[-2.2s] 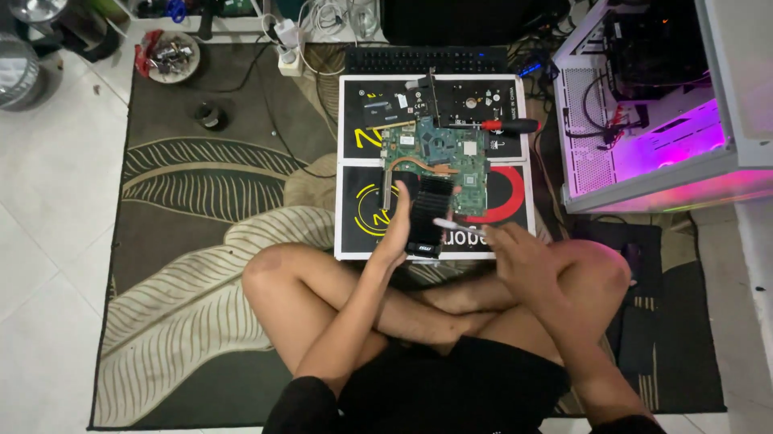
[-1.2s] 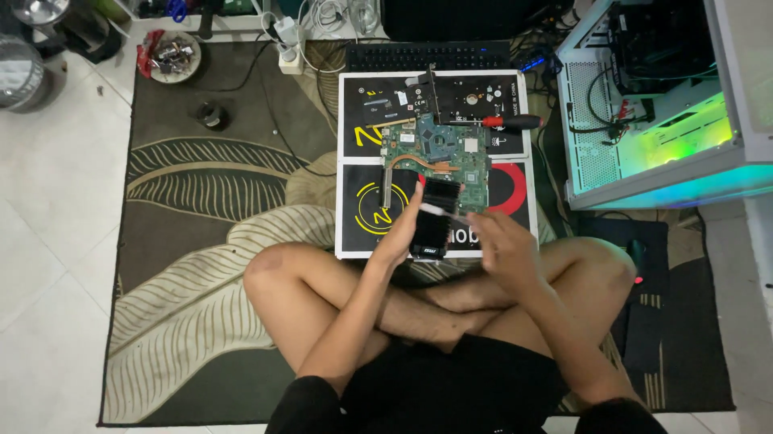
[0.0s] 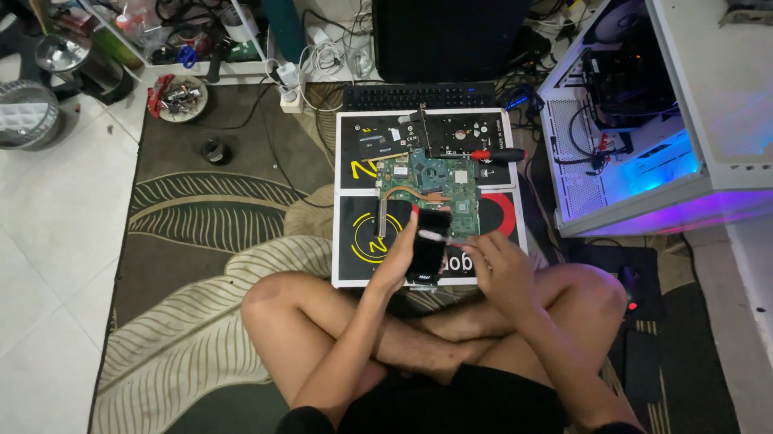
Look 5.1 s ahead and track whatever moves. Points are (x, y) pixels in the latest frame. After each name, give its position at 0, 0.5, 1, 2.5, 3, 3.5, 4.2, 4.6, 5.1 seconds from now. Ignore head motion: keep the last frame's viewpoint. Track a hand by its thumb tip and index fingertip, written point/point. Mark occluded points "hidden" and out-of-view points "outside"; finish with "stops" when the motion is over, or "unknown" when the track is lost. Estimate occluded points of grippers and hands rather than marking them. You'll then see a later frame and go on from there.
toothbrush: (459, 244) (459, 245) (467, 243) (479, 234) (458, 236) (448, 241) (471, 250) (459, 255) (454, 258)
left hand: (415, 213)/(447, 214) (427, 205)/(442, 214) (417, 217)/(446, 213) (410, 212)/(438, 222) (418, 213)/(444, 227) (411, 215)/(442, 209) (405, 209)/(426, 211) (375, 212)/(429, 197) (380, 216)/(436, 201)
right hand: (462, 248)/(468, 245) (467, 249)/(472, 250) (475, 247)/(483, 246) (487, 240)/(493, 233) (468, 237)/(476, 243) (453, 247)/(458, 244) (472, 257)/(478, 259) (464, 261)/(468, 261) (463, 267)/(463, 266)

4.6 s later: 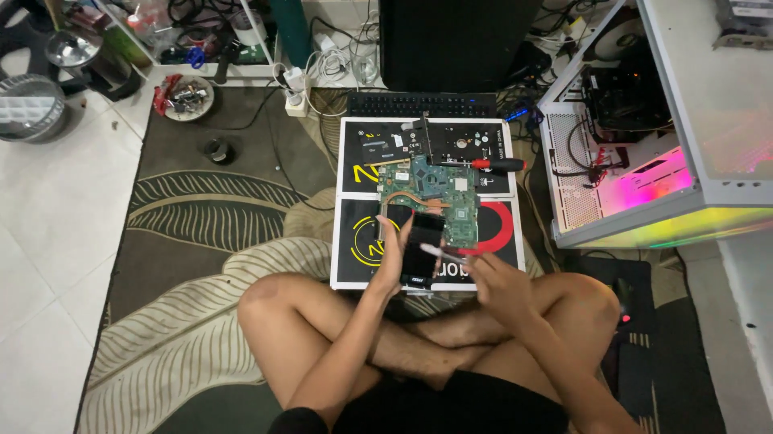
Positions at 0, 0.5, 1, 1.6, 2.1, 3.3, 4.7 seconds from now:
toothbrush: (460, 260) (455, 263) (453, 268) (460, 273) (458, 276) (468, 285) (475, 280)
left hand: (379, 214)/(433, 203) (384, 219)/(439, 206) (388, 219)/(442, 210) (379, 218)/(431, 207) (381, 222)/(435, 210) (384, 216)/(431, 209) (400, 216)/(422, 216)
right hand: (465, 266)/(469, 267) (463, 272)/(463, 271) (459, 277)/(465, 275) (470, 280)/(473, 276) (470, 283)/(468, 280) (479, 291)/(481, 293) (484, 283)/(482, 277)

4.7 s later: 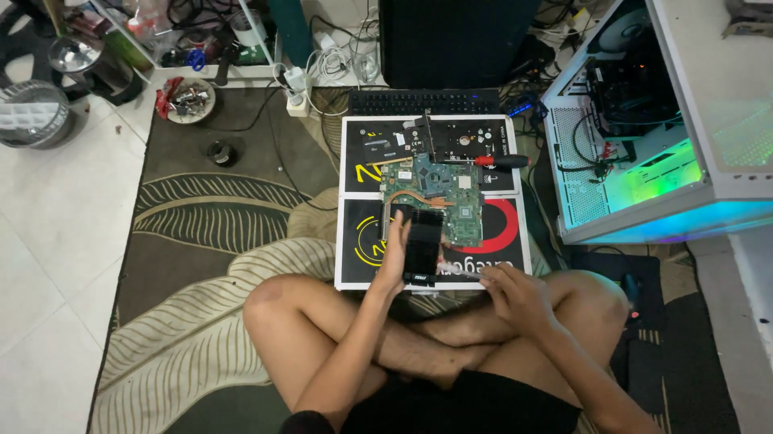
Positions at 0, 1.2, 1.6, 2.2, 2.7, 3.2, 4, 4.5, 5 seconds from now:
black finned heatsink: (424, 246) (428, 254) (432, 251) (435, 251) (432, 253) (432, 253) (431, 258) (437, 255) (433, 251)
toothbrush: (475, 276) (452, 272) (456, 280) (458, 270) (491, 231) (451, 273) (476, 236) (458, 256) (454, 270)
left hand: (398, 214)/(421, 213) (430, 218)/(435, 224) (441, 212)/(442, 216) (434, 217)/(443, 216) (425, 223)/(448, 225) (436, 213)/(436, 217) (422, 224)/(453, 227) (406, 217)/(452, 217) (404, 214)/(435, 212)
right hand: (484, 280)/(482, 273) (450, 278)/(463, 268) (452, 284)/(467, 272) (455, 275)/(470, 271) (490, 232)/(506, 232) (445, 275)/(465, 264) (470, 235)/(493, 239) (451, 260)/(474, 258) (444, 274)/(470, 267)

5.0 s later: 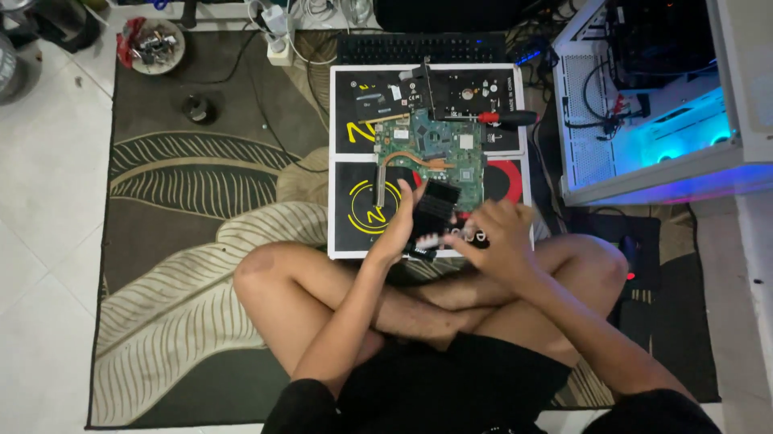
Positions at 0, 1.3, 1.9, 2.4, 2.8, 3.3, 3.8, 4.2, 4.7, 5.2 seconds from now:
toothbrush: (454, 236) (484, 201) (486, 196) (458, 233) (479, 199) (450, 236) (447, 221) (443, 235) (444, 214) (465, 179)
left hand: (402, 178)/(435, 174) (417, 171)/(447, 198) (422, 183)/(443, 204) (443, 179)/(439, 191) (419, 185)/(442, 212) (432, 175)/(452, 182) (418, 172)/(432, 175) (389, 176)/(442, 172) (368, 184)/(443, 173) (373, 183)/(442, 176)
right hand: (444, 241)/(472, 233) (472, 202)/(500, 197) (477, 193)/(497, 197) (448, 239)/(467, 234) (471, 197)/(494, 202) (443, 236)/(461, 236) (443, 228)/(463, 229) (429, 239)/(454, 232) (435, 218)/(462, 216) (455, 178)/(485, 180)

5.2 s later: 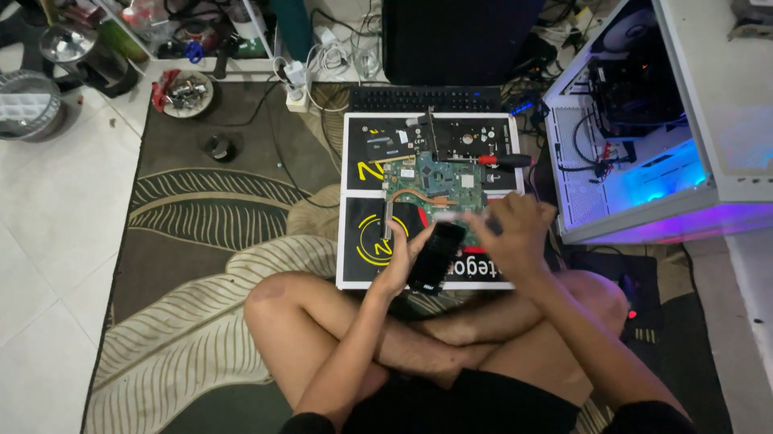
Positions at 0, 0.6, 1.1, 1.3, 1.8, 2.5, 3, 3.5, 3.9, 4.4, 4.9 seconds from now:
toothbrush: (471, 218) (460, 245) (468, 243) (448, 280) (460, 272) (459, 271) (459, 261) (480, 239) (452, 272) (484, 229) (460, 252)
left hand: (385, 220)/(449, 216) (388, 219)/(436, 213) (402, 209)/(440, 203) (429, 212)/(441, 206) (421, 213)/(447, 213) (456, 216)/(455, 217) (446, 225)/(465, 221) (420, 215)/(453, 219) (424, 213)/(451, 214) (419, 214)/(453, 209) (408, 214)/(452, 211)
right hand: (461, 217)/(489, 219) (448, 245)/(479, 246) (459, 243)/(486, 240) (439, 285)/(460, 275) (450, 275)/(469, 271) (451, 273)/(468, 271) (456, 267)/(471, 269) (473, 239)/(493, 248) (442, 276)/(464, 273) (481, 231)/(499, 235) (454, 254)/(473, 253)

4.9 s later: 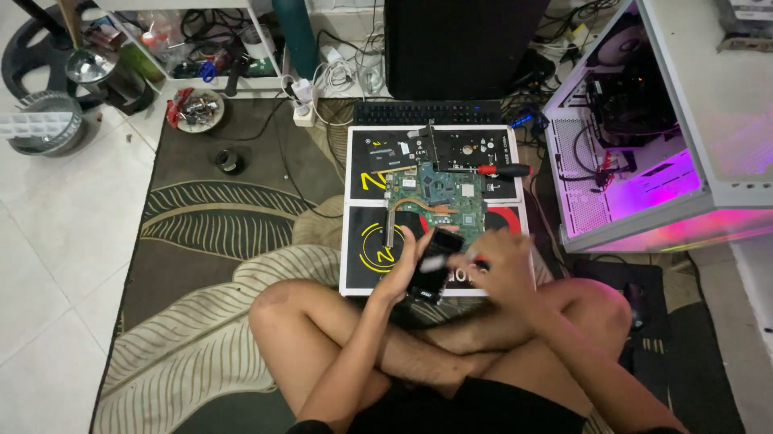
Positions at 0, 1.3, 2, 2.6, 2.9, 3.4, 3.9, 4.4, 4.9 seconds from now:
toothbrush: (458, 259) (465, 242) (467, 244) (468, 246) (468, 247) (465, 253) (465, 258) stops
left hand: (406, 222)/(449, 219) (423, 235)/(433, 219) (417, 235)/(428, 221) stops
right hand: (452, 261)/(471, 260) (471, 235)/(473, 235) (466, 236)/(477, 241) (466, 235)/(476, 240) (463, 236)/(475, 241) (460, 241)/(473, 244) stops

